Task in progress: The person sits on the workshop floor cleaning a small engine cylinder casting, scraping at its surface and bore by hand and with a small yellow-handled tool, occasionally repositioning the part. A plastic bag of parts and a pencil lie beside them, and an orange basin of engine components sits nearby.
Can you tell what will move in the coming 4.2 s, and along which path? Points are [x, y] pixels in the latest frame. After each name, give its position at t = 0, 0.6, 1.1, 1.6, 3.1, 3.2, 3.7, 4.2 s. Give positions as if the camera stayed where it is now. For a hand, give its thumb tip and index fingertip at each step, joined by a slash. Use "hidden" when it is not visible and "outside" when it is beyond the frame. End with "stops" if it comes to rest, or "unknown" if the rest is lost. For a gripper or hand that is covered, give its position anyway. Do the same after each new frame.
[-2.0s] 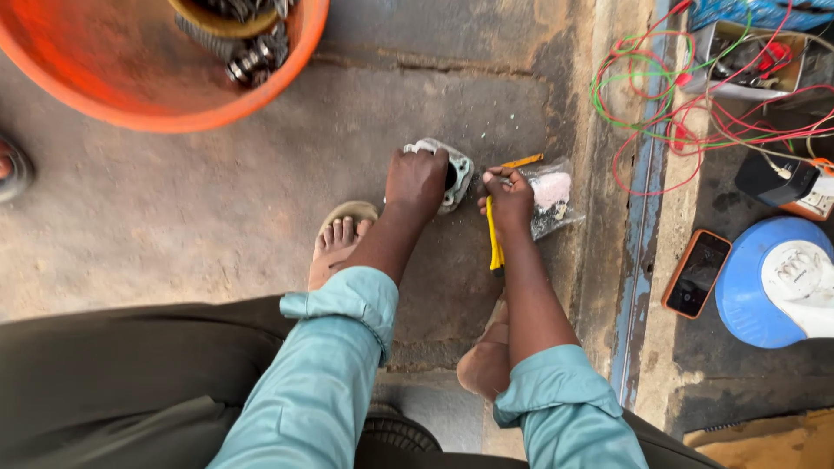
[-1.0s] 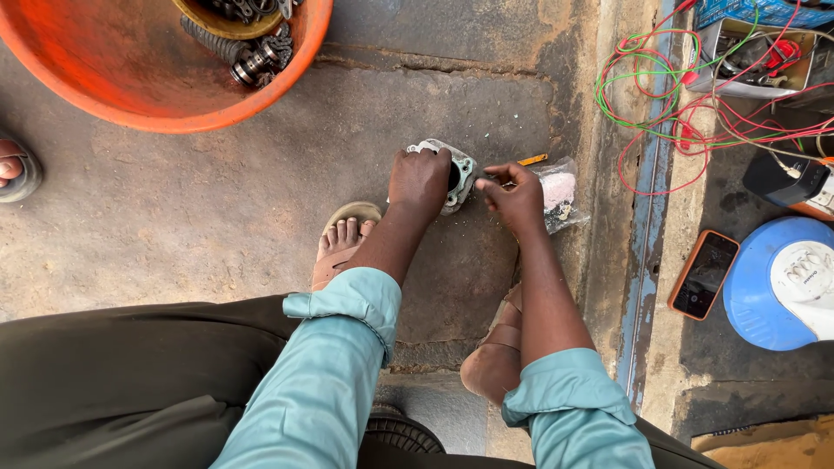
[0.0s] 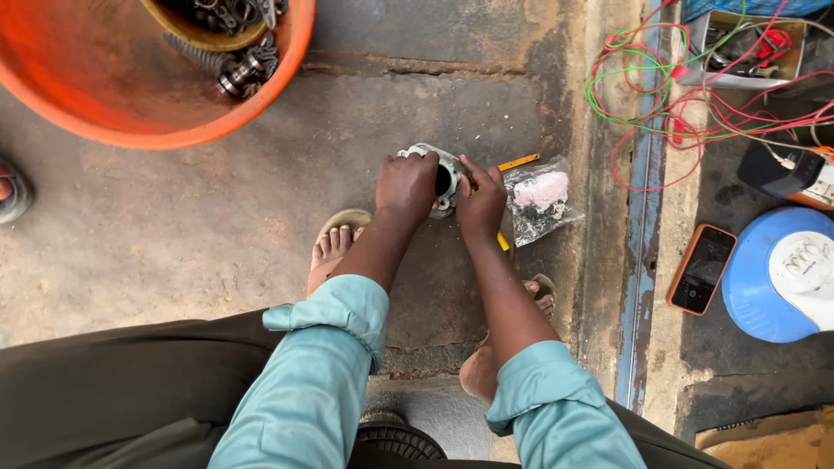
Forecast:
yellow utility knife: [493, 224] [487, 227] [491, 231] hidden [508, 223] [507, 223] [509, 225] [513, 219]
right hand: [459, 177]/[461, 155] [457, 177]/[457, 164] [457, 175]/[460, 163] [462, 179]/[463, 165] [463, 190]/[466, 184] [457, 196]/[458, 188] [458, 196]/[460, 191] [461, 188]/[463, 183]

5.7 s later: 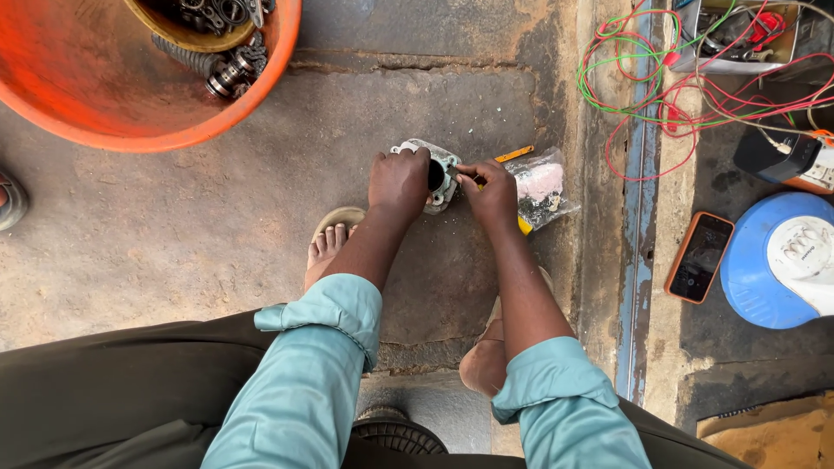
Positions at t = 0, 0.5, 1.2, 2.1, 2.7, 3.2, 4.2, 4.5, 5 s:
yellow utility knife: [506, 208] [515, 208] [518, 205] [480, 225] [477, 236] [486, 247] [455, 228] [465, 240] [481, 259]
left hand: [424, 192]/[416, 167] [424, 194]/[415, 167] [424, 190]/[419, 164] [424, 191]/[417, 167] [426, 194]/[416, 165] [415, 206]/[431, 147] [418, 243]/[393, 147] [417, 243]/[392, 145] [410, 235]/[397, 141]
right hand: [462, 176]/[461, 165] [456, 179]/[455, 168] [461, 178]/[463, 170] [456, 184]/[458, 176] [452, 189]/[455, 185] [473, 190]/[472, 190] [446, 207]/[449, 197] [450, 203]/[451, 201] [467, 202]/[473, 196]

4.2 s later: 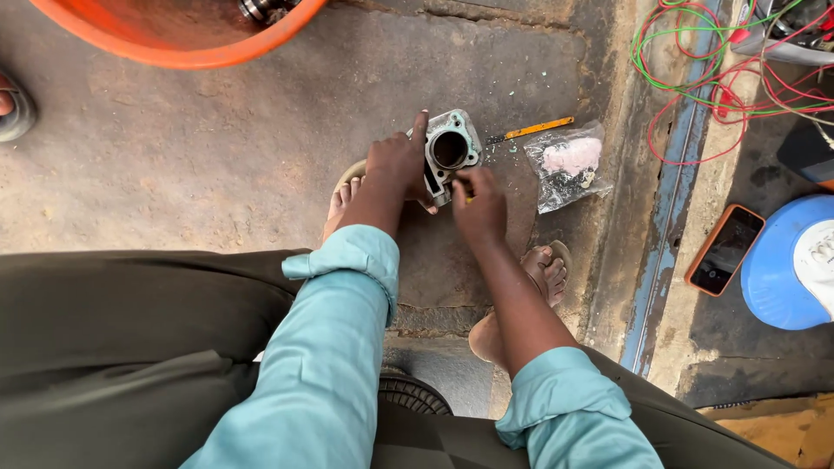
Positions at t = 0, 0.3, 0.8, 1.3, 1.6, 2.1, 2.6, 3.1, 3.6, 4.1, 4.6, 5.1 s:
yellow utility knife: [470, 203] [479, 216] [493, 238] [487, 237] [484, 237] [478, 236] [479, 244] stops
left hand: [433, 215]/[417, 110] [432, 214]/[416, 109] [424, 206]/[421, 105] [425, 193]/[414, 115] [422, 196]/[413, 113] [420, 168]/[427, 107] [424, 165]/[432, 111] [425, 164]/[433, 109] [426, 208]/[437, 111] [429, 201]/[437, 111] [427, 206]/[436, 112] [427, 211]/[435, 114]
right hand: [464, 180]/[468, 171] [469, 176]/[470, 174] [485, 178]/[492, 172] [491, 168]/[498, 163] [488, 169]/[493, 167] [471, 174]/[477, 169] [469, 171]/[475, 167] [468, 175]/[473, 171] [473, 174]/[478, 169] [472, 173]/[475, 166] [470, 173]/[475, 167] [477, 169]/[484, 162]

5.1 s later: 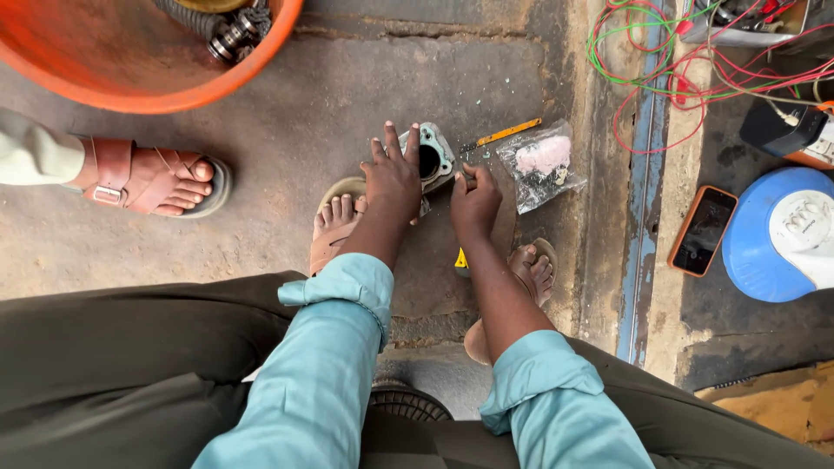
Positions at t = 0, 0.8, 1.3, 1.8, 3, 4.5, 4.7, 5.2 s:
yellow utility knife: [463, 245] hidden hidden hidden [458, 251] [466, 254] [458, 261] [453, 253]
left hand: [413, 219]/[411, 125] [415, 220]/[413, 124] [410, 222]/[408, 126] [412, 225]/[408, 130] [410, 229]/[390, 135] [421, 233]/[390, 143] [423, 231]/[387, 141] [423, 231]/[386, 138]
right hand: [458, 174]/[465, 167] [450, 179]/[453, 171] [447, 183]/[452, 176] [445, 185]/[447, 178] [451, 184]/[456, 175] [445, 189]/[452, 182] stops

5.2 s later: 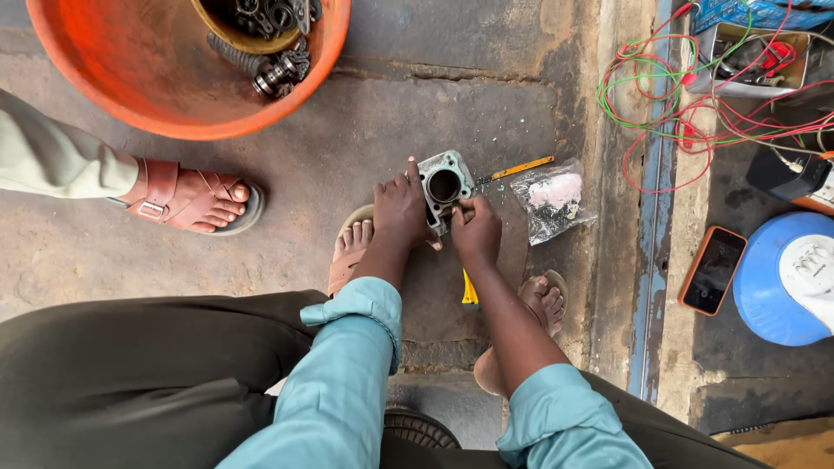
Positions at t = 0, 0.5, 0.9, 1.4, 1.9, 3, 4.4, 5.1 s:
yellow utility knife: [467, 271] [470, 269] [477, 227] hidden hidden hidden [479, 264] hidden
right hand: [456, 209]/[463, 203] [463, 211]/[471, 207] [465, 208]/[471, 202] [448, 215]/[456, 208] [463, 205]/[470, 204] [483, 200]/[491, 196] [471, 194]/[478, 191] [470, 194]/[476, 191]

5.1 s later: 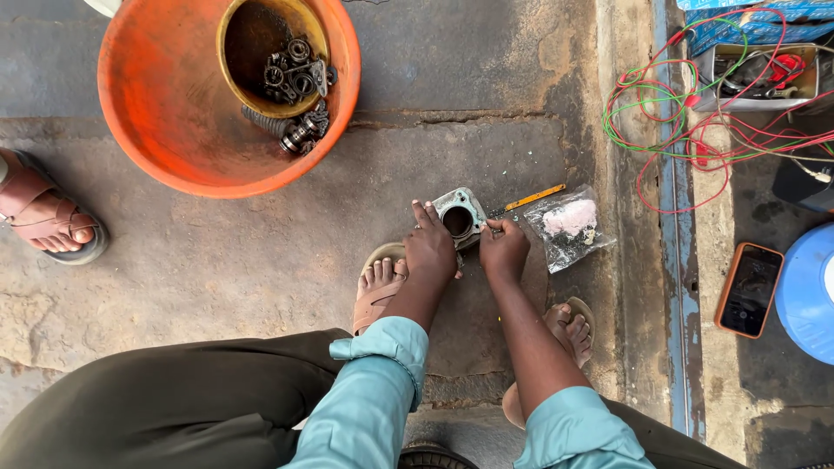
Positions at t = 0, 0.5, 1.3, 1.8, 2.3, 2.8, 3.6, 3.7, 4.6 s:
yellow utility knife: hidden hidden [503, 285] [527, 264] [518, 261] [516, 270] [527, 284] [523, 273] [531, 266]
left hand: [457, 273]/[423, 203] [456, 272]/[422, 202] [451, 272]/[428, 197] [444, 264]/[409, 194] [463, 254]/[403, 199] [458, 254]/[421, 200] [438, 228]/[439, 191] [442, 242]/[440, 192] [440, 262]/[448, 191]
right hand: [484, 226]/[490, 223] [483, 227]/[488, 224] [493, 226]/[500, 216] [485, 220]/[488, 211] [478, 215]/[480, 207] [474, 223]/[478, 217] [494, 234]/[496, 226] [489, 220]/[491, 211] [475, 233]/[474, 225]

